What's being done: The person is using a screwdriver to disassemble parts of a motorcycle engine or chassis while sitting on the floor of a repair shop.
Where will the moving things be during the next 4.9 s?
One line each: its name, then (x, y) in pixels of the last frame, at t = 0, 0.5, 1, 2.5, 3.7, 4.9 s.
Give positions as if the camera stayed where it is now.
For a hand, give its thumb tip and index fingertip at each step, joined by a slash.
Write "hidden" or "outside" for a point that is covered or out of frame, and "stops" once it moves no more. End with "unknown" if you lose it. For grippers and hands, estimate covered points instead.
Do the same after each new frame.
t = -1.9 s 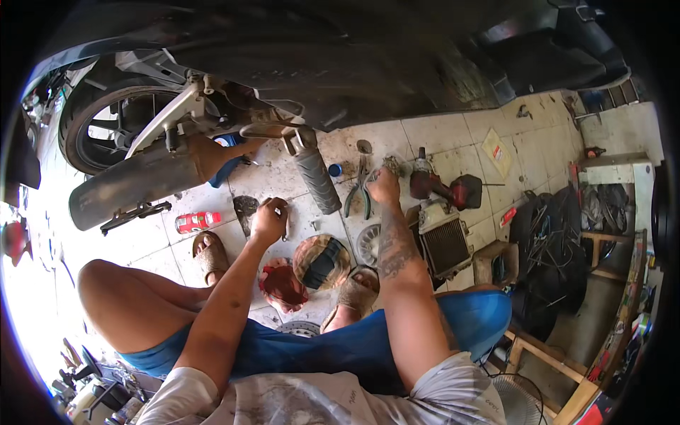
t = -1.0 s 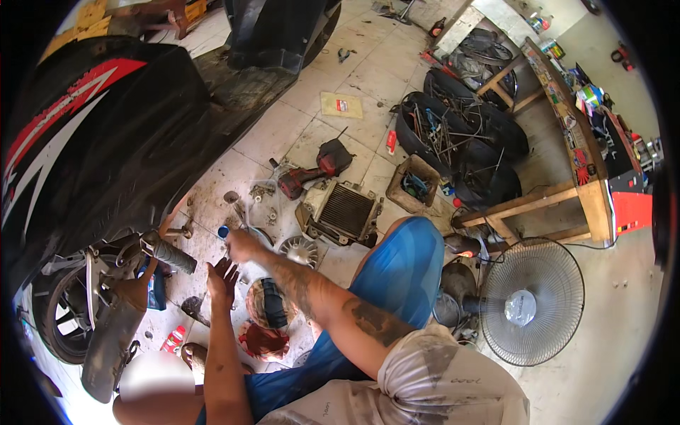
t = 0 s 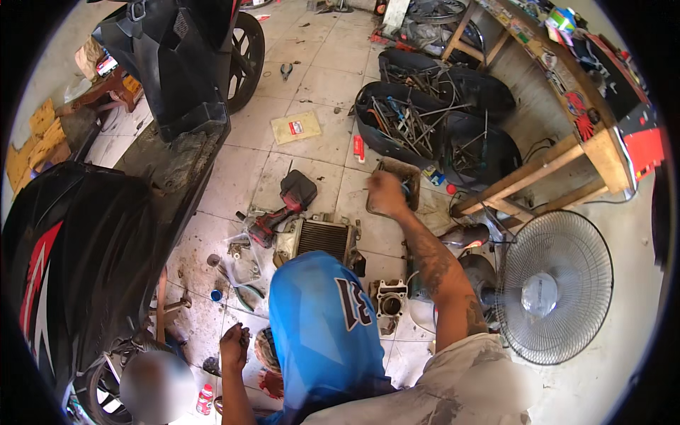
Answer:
blue T-handle driver with steel shaft: hidden hidden hidden hidden (165, 389) (183, 346)
left hand: (236, 328)/(239, 324) (240, 355)/(244, 354) (249, 370)/(257, 371) outside/(378, 422) outside (143, 324)/(142, 316)
right hand: (368, 182)/(371, 182) (413, 136)/(416, 138) (407, 112)/(411, 116) (211, 210)/(215, 203) (171, 394)/(161, 385) (192, 356)/(187, 342)

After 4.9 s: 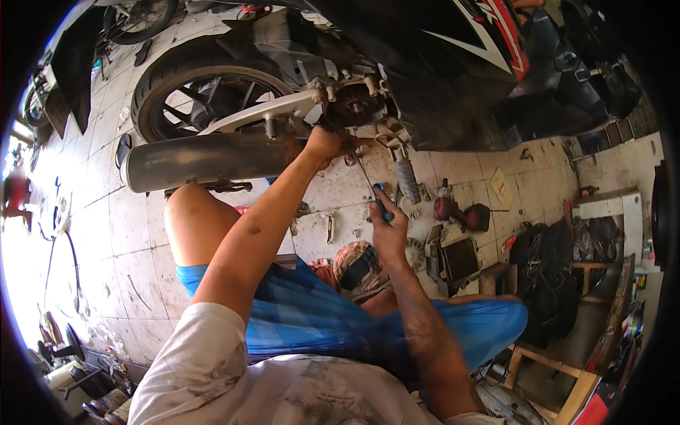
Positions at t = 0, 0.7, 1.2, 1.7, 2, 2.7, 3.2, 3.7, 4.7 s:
blue T-handle driver with steel shaft: (372, 189) (367, 177) (358, 154) (365, 161) (366, 161) hidden hidden (360, 161) (369, 162)
left hand: (350, 131)/(353, 127) (345, 110)/(354, 110) (347, 135)/(346, 131) (369, 153)/(370, 154) (371, 156)/(370, 151) (336, 158)/(350, 152) (327, 148)/(334, 146) (367, 139)/(367, 155) (368, 130)/(367, 145)
right hand: (372, 204)/(374, 191) (361, 180)/(365, 167) (357, 167)/(358, 155) (439, 201)/(421, 189) (452, 168)/(456, 154) (359, 200)/(373, 177) (331, 209)/(333, 181) (352, 210)/(352, 191) (371, 198)/(378, 179)

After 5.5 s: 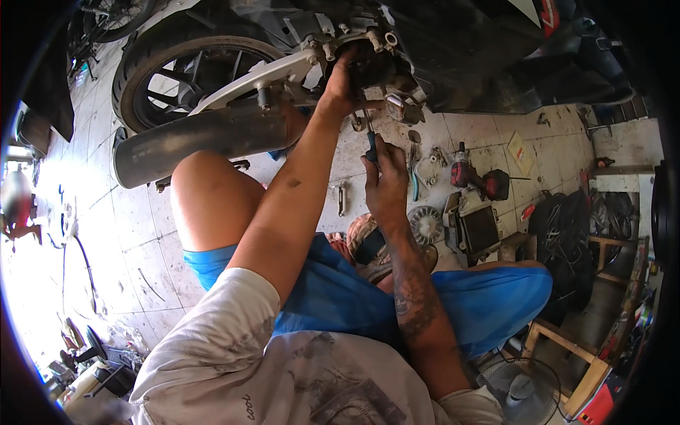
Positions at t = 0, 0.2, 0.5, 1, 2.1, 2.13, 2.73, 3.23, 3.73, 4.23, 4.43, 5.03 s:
blue T-handle driver with steel shaft: (370, 130) (369, 130) (364, 126) (362, 124) (370, 123) (372, 122) (375, 123) (372, 120) (366, 124) (380, 135) (390, 141) (408, 138)
left hand: (351, 48)/(375, 57) (350, 49)/(375, 55) (351, 50)/(370, 61) (376, 117)/(376, 130) (379, 107)/(385, 105) (379, 106)/(386, 105) (382, 103)/(387, 107) (372, 98)/(372, 114) (370, 99)/(373, 109) (355, 89)/(360, 87) (355, 86)/(361, 86) (361, 90)/(367, 92)
right hand: (367, 160)/(377, 138) (370, 159)/(380, 137) (375, 146)/(357, 152) (385, 161)/(382, 143) (374, 172)/(383, 148) (382, 168)/(394, 144) (386, 169)/(392, 149) (390, 164)/(398, 144) (372, 159)/(387, 133) (387, 148)/(385, 135) (395, 158)/(393, 144) (421, 159)/(416, 146)

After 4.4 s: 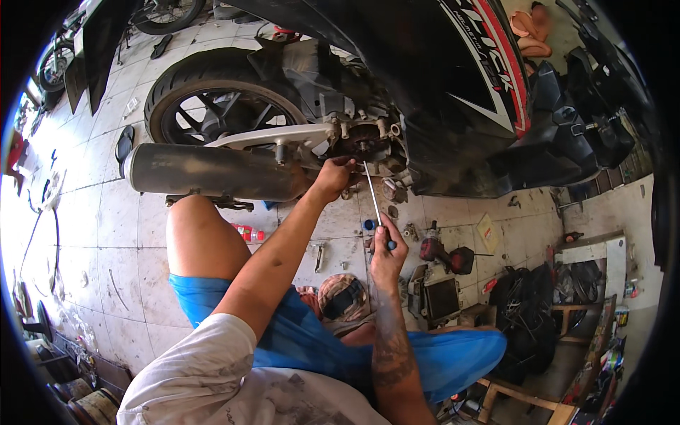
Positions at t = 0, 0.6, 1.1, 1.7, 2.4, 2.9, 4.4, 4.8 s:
blue T-handle driver with steel shaft: (377, 212) (392, 212) (387, 215) (376, 201) (376, 192) stops
left hand: (356, 160)/(360, 160) (360, 164)/(365, 167) (371, 176)/(368, 181) (368, 154)/(369, 157) (382, 189)/(378, 200) (378, 178)/(379, 189) stops
right hand: (379, 227)/(379, 215) (400, 230)/(398, 219) (393, 233)/(390, 225) (382, 212)/(377, 201) (383, 225)/(394, 211) (366, 235)/(375, 216) (357, 241)/(359, 226) (361, 235)/(369, 216)

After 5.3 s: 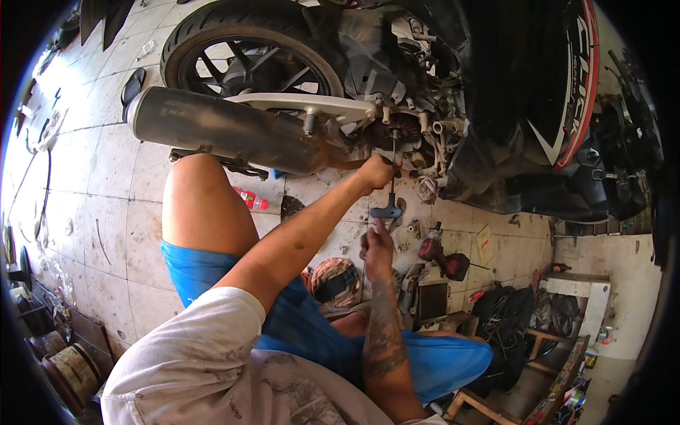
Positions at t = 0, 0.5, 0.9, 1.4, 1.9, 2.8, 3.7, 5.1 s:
blue T-handle driver with steel shaft: (392, 185) (388, 188) (385, 181) (387, 197) (405, 213) (401, 201) (401, 196) (418, 291)
left hand: (402, 164)/(396, 176) (398, 164)/(394, 171) (380, 149)/(380, 152) (379, 146)/(385, 150) (392, 146)/(394, 153) (396, 137)/(401, 140) (400, 133)/(404, 139) (314, 153)/(314, 143)
right hand: (371, 228)/(373, 217) (384, 221)/(400, 207) (375, 203)/(381, 194) (381, 220)/(388, 211) (411, 232)/(405, 225) (399, 217)/(401, 212) (397, 211)/(400, 203) (431, 307)/(429, 292)

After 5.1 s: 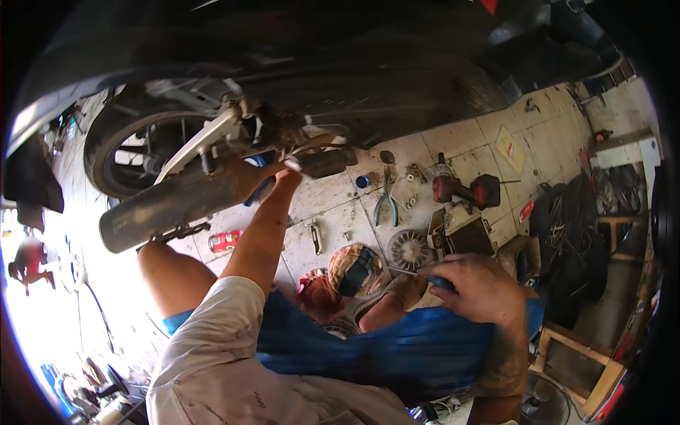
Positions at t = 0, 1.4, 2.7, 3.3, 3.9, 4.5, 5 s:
blue T-handle driver with steel shaft: (422, 276) (395, 204) (368, 166) (363, 165) (369, 166) (367, 165) (375, 165)
left hand: (318, 167)/(315, 157) (359, 147)/(364, 147) (368, 164)/(377, 165) (369, 156)/(380, 157) (371, 153)/(381, 152) (368, 146)/(377, 151) (369, 137)/(378, 147)
right hand: (443, 292)/(439, 273) (404, 228)/(404, 211) (356, 212)/(350, 206) (364, 221)/(363, 196) (368, 223)/(366, 201) (379, 210)/(383, 188) (388, 213)/(393, 191)

